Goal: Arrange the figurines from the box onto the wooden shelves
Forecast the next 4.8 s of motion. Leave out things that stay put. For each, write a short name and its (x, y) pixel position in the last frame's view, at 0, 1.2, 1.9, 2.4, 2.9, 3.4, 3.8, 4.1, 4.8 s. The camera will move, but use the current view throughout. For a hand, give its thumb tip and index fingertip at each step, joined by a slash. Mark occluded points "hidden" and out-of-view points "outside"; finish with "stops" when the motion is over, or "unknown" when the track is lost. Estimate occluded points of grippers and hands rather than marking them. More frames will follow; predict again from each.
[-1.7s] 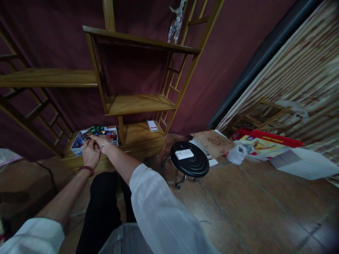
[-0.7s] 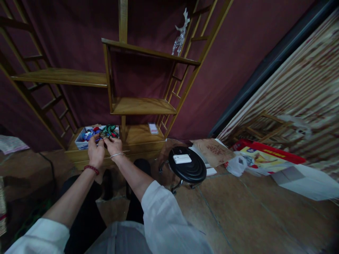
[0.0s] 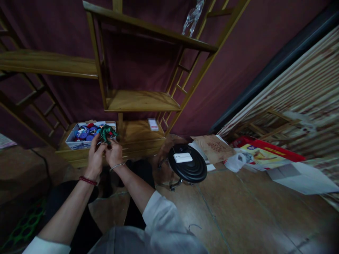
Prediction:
green dragon figurine: (105, 134) (100, 139) (100, 139) (99, 139) (101, 136) (97, 134) (94, 134) (96, 134) (99, 139)
left hand: (106, 143)/(101, 133) (102, 142)/(97, 139) (102, 145)/(96, 141) (98, 144)/(96, 140) (99, 141)/(97, 138) (94, 135)/(96, 131) (88, 135)/(90, 130) (83, 132)/(87, 128) (88, 143)/(96, 140)
right hand: (104, 144)/(103, 138) (104, 149)/(102, 145) (107, 147)/(107, 137) (106, 143)/(107, 134) (107, 142)/(108, 134) (105, 139)/(106, 129) (102, 139)/(106, 127) (103, 136)/(106, 125) (104, 139)/(103, 128)

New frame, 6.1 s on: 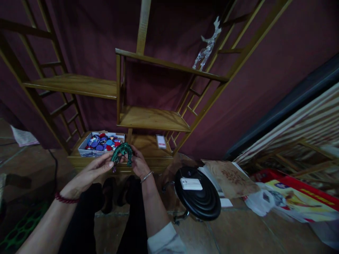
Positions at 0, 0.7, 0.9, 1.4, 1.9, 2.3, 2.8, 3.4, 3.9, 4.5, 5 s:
green dragon figurine: (122, 152) (108, 146) (103, 145) (97, 145) (103, 142) (107, 138) (116, 138) (128, 133) (132, 137) (134, 143) (135, 142)
left hand: (115, 162)/(119, 153) (96, 156)/(104, 148) (92, 156)/(101, 146) (88, 160)/(95, 146) (94, 160)/(101, 146) (101, 154)/(107, 141) (108, 146)/(113, 138) (121, 141)/(120, 132) (127, 138)/(127, 134) (128, 142)/(129, 141) (130, 139)/(130, 139)
right hand: (126, 154)/(125, 145) (115, 146)/(117, 138) (118, 143)/(117, 140) (107, 147)/(107, 142) (110, 149)/(111, 139) (116, 146)/(115, 137) (123, 142)/(121, 137) (134, 138)/(135, 133) (145, 136)/(139, 136) (140, 150)/(140, 145) (137, 152)/(140, 143)

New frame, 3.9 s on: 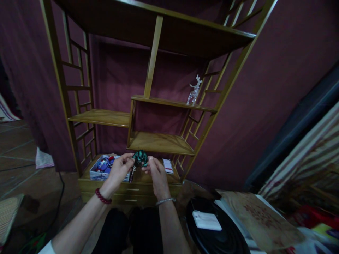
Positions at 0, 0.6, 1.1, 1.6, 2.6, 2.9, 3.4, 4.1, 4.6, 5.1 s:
green dragon figurine: (140, 159) (141, 164) (142, 163) (149, 158) (162, 143) (168, 137) (176, 118) (183, 95) (183, 85) (180, 83)
left hand: (136, 159)/(136, 156) (136, 163)/(137, 162) (138, 160)/(138, 161) (144, 154)/(145, 155) (159, 148)/(157, 145) (165, 141)/(161, 139) (174, 122)/(169, 121) (179, 102)/(178, 97) (179, 91)/(178, 87) (176, 89)/(175, 86)
right hand: (150, 157)/(145, 158) (146, 171)/(146, 167) (144, 174)/(146, 165) (151, 167)/(151, 161) (162, 150)/(161, 146) (168, 143)/(166, 139) (177, 127)/(176, 122) (183, 105)/(182, 100) (183, 93)/(182, 90) (180, 91)/(180, 88)

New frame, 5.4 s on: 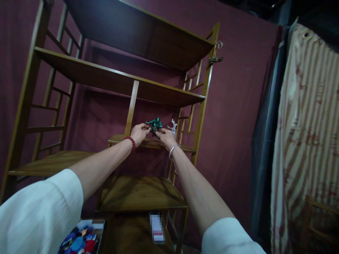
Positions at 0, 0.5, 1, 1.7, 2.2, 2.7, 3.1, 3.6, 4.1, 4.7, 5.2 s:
green dragon figurine: (155, 126) (153, 128) (152, 129) stops
left hand: (151, 131)/(150, 129) (149, 132)/(149, 130) (148, 133)/(148, 131) (147, 135)/(145, 134) (145, 136)/(145, 134) unknown
right hand: (156, 132)/(155, 130) (154, 133)/(155, 132) (154, 135)/(155, 133) (154, 137)/(154, 134) (153, 138)/(154, 134) stops

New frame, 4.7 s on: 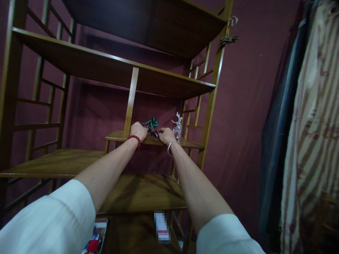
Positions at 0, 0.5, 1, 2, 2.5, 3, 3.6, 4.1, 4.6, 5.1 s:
left hand: (145, 130)/(143, 128) (145, 129)/(142, 126) (146, 130)/(142, 126) (145, 131)/(143, 125) (144, 135)/(145, 132) (147, 135)/(146, 132) (144, 134)/(146, 131) (143, 140)/(148, 138) (137, 166)/(147, 153) (115, 216)/(122, 210)
right hand: (159, 135)/(157, 132) (159, 135)/(157, 132) (158, 134)/(157, 133) (161, 136)/(161, 132) (159, 135)/(159, 135) (159, 136)/(159, 135) (160, 136)/(161, 134) (166, 142)/(161, 134) (162, 154)/(160, 140) (131, 196)/(126, 180)

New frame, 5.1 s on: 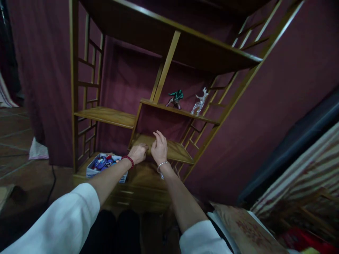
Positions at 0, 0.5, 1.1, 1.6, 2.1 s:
left hand: (144, 152)/(148, 151) (119, 176)/(122, 174) (110, 180)/(114, 171) (109, 183)/(113, 172) (110, 183)/(113, 172)
right hand: (157, 143)/(153, 133) (124, 172)/(118, 169) (121, 175)/(117, 172) (117, 173)/(113, 173) (114, 173)/(111, 175)

